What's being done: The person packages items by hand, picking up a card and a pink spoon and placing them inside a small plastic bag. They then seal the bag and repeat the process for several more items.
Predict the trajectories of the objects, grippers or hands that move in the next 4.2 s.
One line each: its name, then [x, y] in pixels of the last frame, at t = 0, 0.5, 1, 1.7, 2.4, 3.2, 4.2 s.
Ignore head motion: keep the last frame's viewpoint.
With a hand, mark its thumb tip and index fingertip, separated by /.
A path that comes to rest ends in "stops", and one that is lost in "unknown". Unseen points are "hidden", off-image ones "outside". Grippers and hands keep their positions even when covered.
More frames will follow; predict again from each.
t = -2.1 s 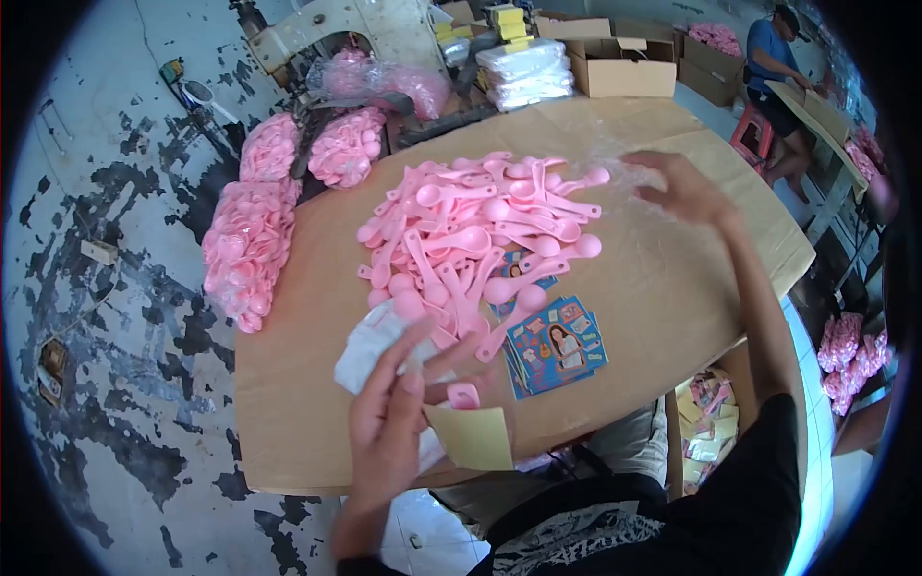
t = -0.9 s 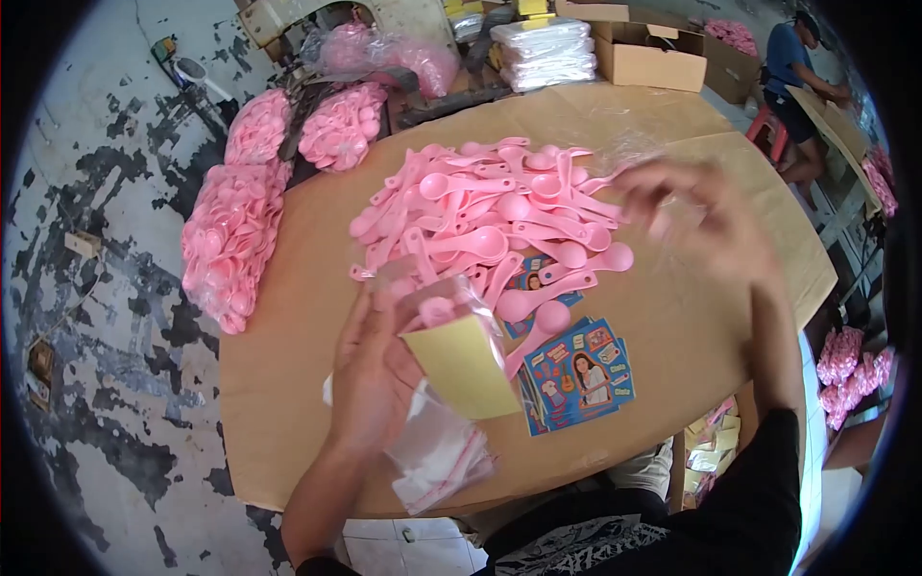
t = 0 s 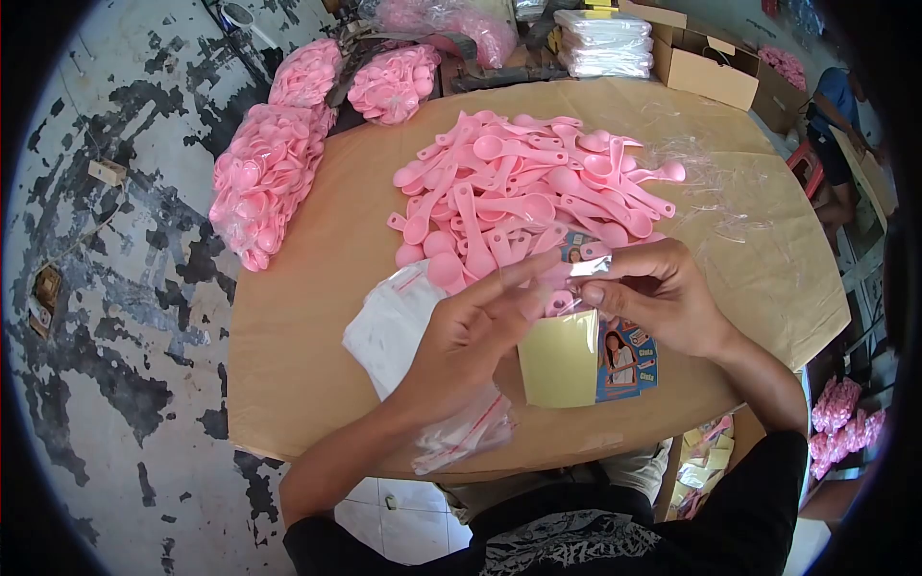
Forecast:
clear plastic bag: hidden hidden hidden [439, 384] [439, 384] [409, 369] [405, 280]
blue picture card with yellow back: [625, 357] [625, 357] [625, 357] [625, 357] [625, 357] [625, 357] [547, 237]
left hand: [528, 295]/[552, 263] [520, 318]/[550, 311] [549, 347]/[537, 312] [422, 415]/[420, 369] [428, 431]/[436, 406] [446, 346]/[472, 304] [413, 246]/[443, 240]
right hand: [590, 301]/[570, 285] [626, 311]/[596, 320] [624, 323]/[609, 294] [610, 402]/[608, 376] [491, 330]/[494, 326] [510, 371]/[501, 356] [564, 251]/[552, 243]

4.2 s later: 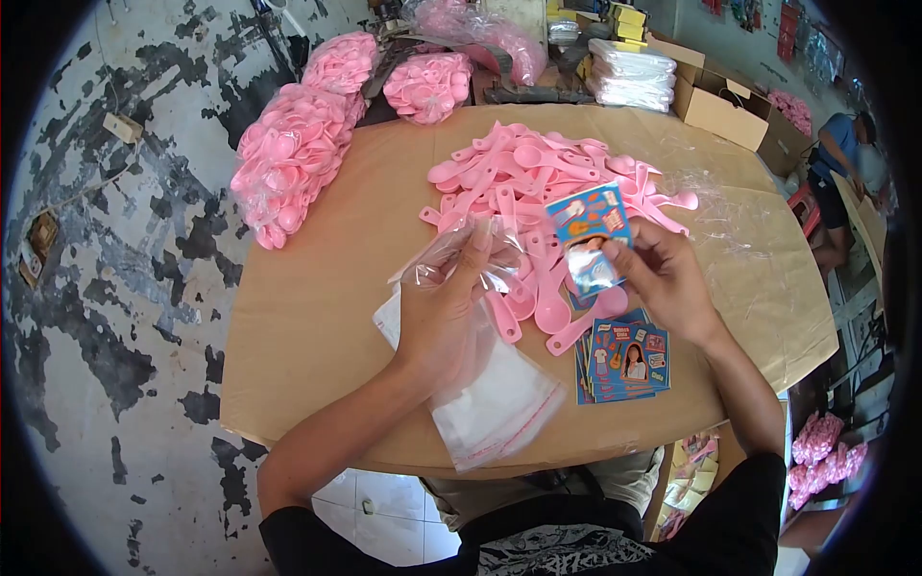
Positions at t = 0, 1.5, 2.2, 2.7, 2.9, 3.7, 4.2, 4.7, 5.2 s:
clear plastic bag: [464, 262] [444, 250] [431, 225] [429, 223] [436, 227] [425, 236] [426, 246] [437, 242] [486, 224]
blue picture card with yellow back: [592, 239] [416, 252] [400, 220] [399, 218] [404, 222] [398, 236] [405, 247] [415, 245] [455, 228]
pink plastic spoon: hidden hidden hidden hidden [525, 251] [520, 219] [511, 222] [536, 245] [558, 213]
left hand: [478, 229]/[500, 230] [464, 255]/[456, 194] [438, 221]/[422, 173] [432, 208]/[422, 170] [444, 215]/[433, 175] [442, 212]/[427, 181] [474, 234]/[439, 187] [499, 239]/[455, 201] [482, 242]/[451, 194]
right hand: [607, 253]/[596, 245] [524, 261]/[525, 264] [601, 227]/[595, 222] [502, 288]/[510, 254] [535, 281]/[536, 258] [573, 217]/[552, 203] [567, 238]/[549, 216] [582, 250]/[563, 237] [621, 209]/[600, 185]

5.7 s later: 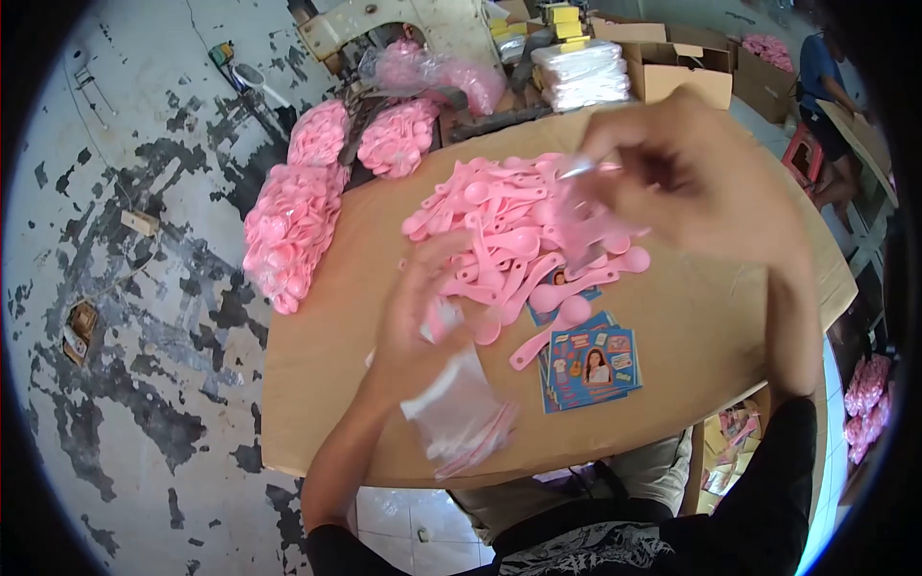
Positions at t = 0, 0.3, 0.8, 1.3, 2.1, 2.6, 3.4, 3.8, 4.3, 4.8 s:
clear plastic bag: [583, 219] [533, 301] [494, 287] [513, 302] [498, 324] [497, 327] [483, 290] [492, 298] [500, 301] [497, 311]
blue picture card with yellow back: [588, 235] [544, 310] [499, 295] [518, 316] [500, 344] [499, 344] [489, 306] [496, 312] [500, 309] [498, 318]
pink plastic spoon: [576, 223] [537, 310] [484, 290] [490, 290] [499, 291] [495, 280] [489, 262] [491, 264] [499, 261] [499, 268]
left hand: [485, 317]/[450, 232] [554, 319]/[517, 233] [506, 300]/[488, 242] [517, 311]/[517, 268] [471, 279]/[477, 266] [483, 292]/[485, 265] [432, 238]/[454, 216] [456, 252]/[482, 236] [475, 265]/[493, 247] [468, 276]/[486, 275]
right hand: [606, 184]/[603, 186] [533, 230]/[567, 243] [499, 238]/[497, 225] [490, 231]/[472, 182] [492, 257]/[487, 236] [498, 264]/[498, 248] [615, 129]/[595, 124] [504, 262]/[498, 256] [514, 256]/[499, 247] [539, 261]/[519, 269]

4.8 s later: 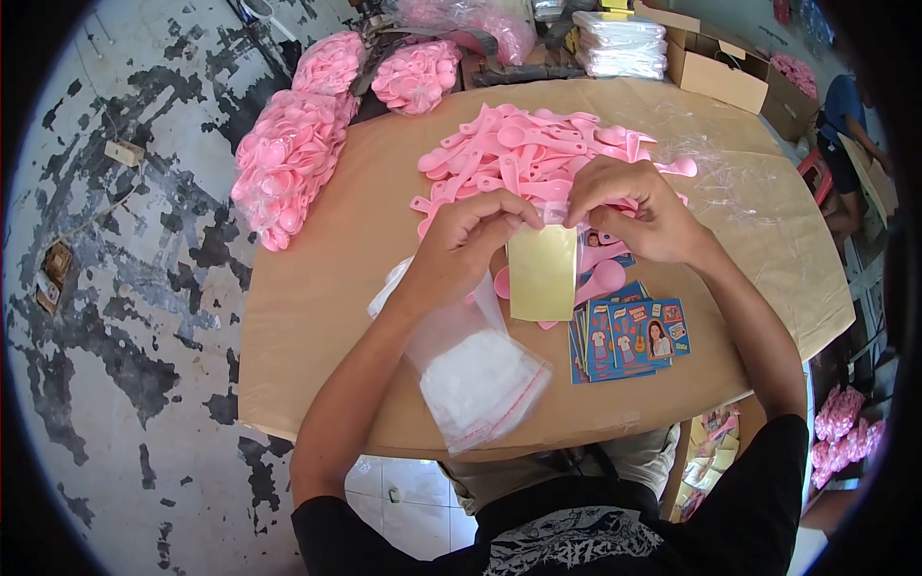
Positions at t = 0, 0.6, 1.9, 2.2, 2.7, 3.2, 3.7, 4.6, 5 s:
clear plastic bag: [543, 265] [573, 246] hidden hidden hidden hidden hidden hidden hidden
blue picture card with yellow back: [543, 272] [573, 254] hidden hidden hidden hidden hidden hidden hidden
clear plastic bag: [473, 360] [473, 360] [500, 294] [509, 247] [471, 239] [467, 243] [481, 254] [432, 234] [362, 201]
blue picture card with yellow back: [650, 331] [650, 331] [650, 331] [650, 331] [596, 247] [566, 246] [544, 257] [398, 239] [314, 215]
left hand: [516, 220]/[535, 222] [510, 222]/[509, 186] [505, 311]/[510, 278] [490, 206]/[520, 200] [495, 231]/[494, 207] [494, 222]/[496, 203] [515, 239]/[520, 222] [466, 273]/[437, 192] [381, 197]/[360, 160]
right hand: [593, 216]/[574, 220] [605, 214]/[590, 171] [534, 267]/[529, 283] [646, 312]/[639, 284] [611, 259]/[596, 248] [585, 258]/[576, 255] [567, 275]/[553, 276] [449, 231]/[435, 216] [449, 157]/[457, 196]

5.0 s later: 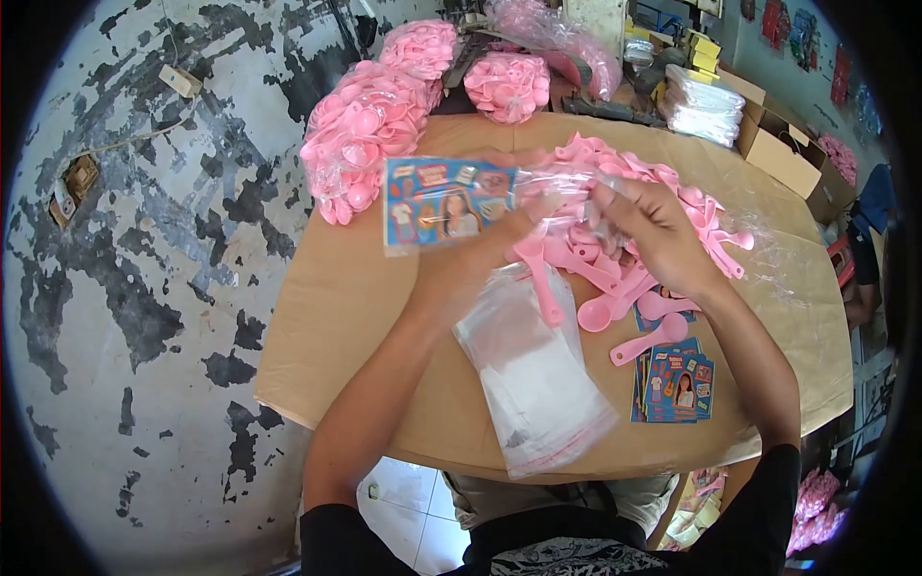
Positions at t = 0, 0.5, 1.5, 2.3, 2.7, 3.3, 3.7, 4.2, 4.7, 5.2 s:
clear plastic bag: [487, 202] [497, 211] [506, 209] [719, 201] [660, 247] [645, 287] [641, 302] [644, 289] [639, 269] [630, 283]
blue picture card with yellow back: [451, 203] [466, 207] [485, 204] [711, 224] [670, 262] [654, 306] [650, 325] [658, 308] [654, 290] [640, 301]
pink plastic spoon: [579, 265] [550, 258] [595, 199] [708, 210] [667, 233] [657, 259] [655, 278] [659, 262] [653, 243] [638, 247]
left hand: [537, 208]/[515, 161] [526, 202]/[507, 176] [529, 196]/[522, 165] [535, 196]/[531, 169] [664, 282]/[659, 245] [621, 235]/[619, 213] [633, 250]/[632, 213] [625, 230]/[630, 207] [621, 223]/[635, 223] [610, 216]/[625, 223]
right hand: [604, 189]/[583, 225] [570, 271]/[561, 253] [622, 210]/[601, 196] [726, 178]/[718, 170] [684, 174]/[674, 165] [659, 202]/[655, 174] [655, 217]/[652, 195] [770, 129]/[759, 129] [765, 156]/[746, 139] [656, 250]/[640, 228]

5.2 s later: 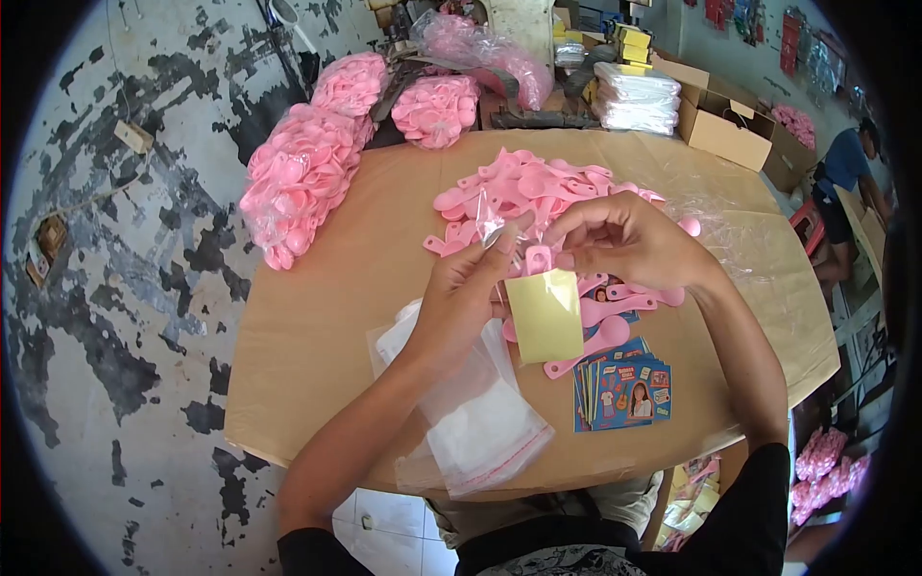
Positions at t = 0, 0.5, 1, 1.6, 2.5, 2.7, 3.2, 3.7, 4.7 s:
clear plastic bag: [540, 298] [540, 298] [542, 315] [712, 396] hidden hidden hidden hidden hidden
blue picture card with yellow back: [545, 317] [540, 309] [541, 326] [713, 406] hidden hidden hidden hidden hidden
pink plastic spoon: [539, 262] [541, 245] [547, 259] [717, 350] hidden hidden hidden hidden hidden
clear plastic bag: hidden [470, 404] [470, 404] [470, 404] [513, 256] [507, 273] [477, 279] [461, 269] [488, 289]
blue picture card with yellow back: [632, 393] [632, 393] [632, 393] [632, 393] [632, 393] [632, 393] [621, 377] [579, 287] [547, 310]
left hand: [506, 235]/[531, 238] [505, 241]/[530, 228] [501, 262]/[518, 266] [422, 337]/[412, 287] [480, 240]/[514, 213] [542, 287]/[571, 262] [518, 273]/[524, 265] [497, 261]/[494, 246] [549, 285]/[558, 257]
right hand: [562, 261]/[544, 240] [570, 245]/[545, 230] [591, 263]/[572, 268] [730, 390]/[714, 333] [564, 368]/[552, 308] [578, 350]/[564, 340] [646, 362]/[646, 347] [610, 293]/[603, 291] [594, 316]/[578, 306]

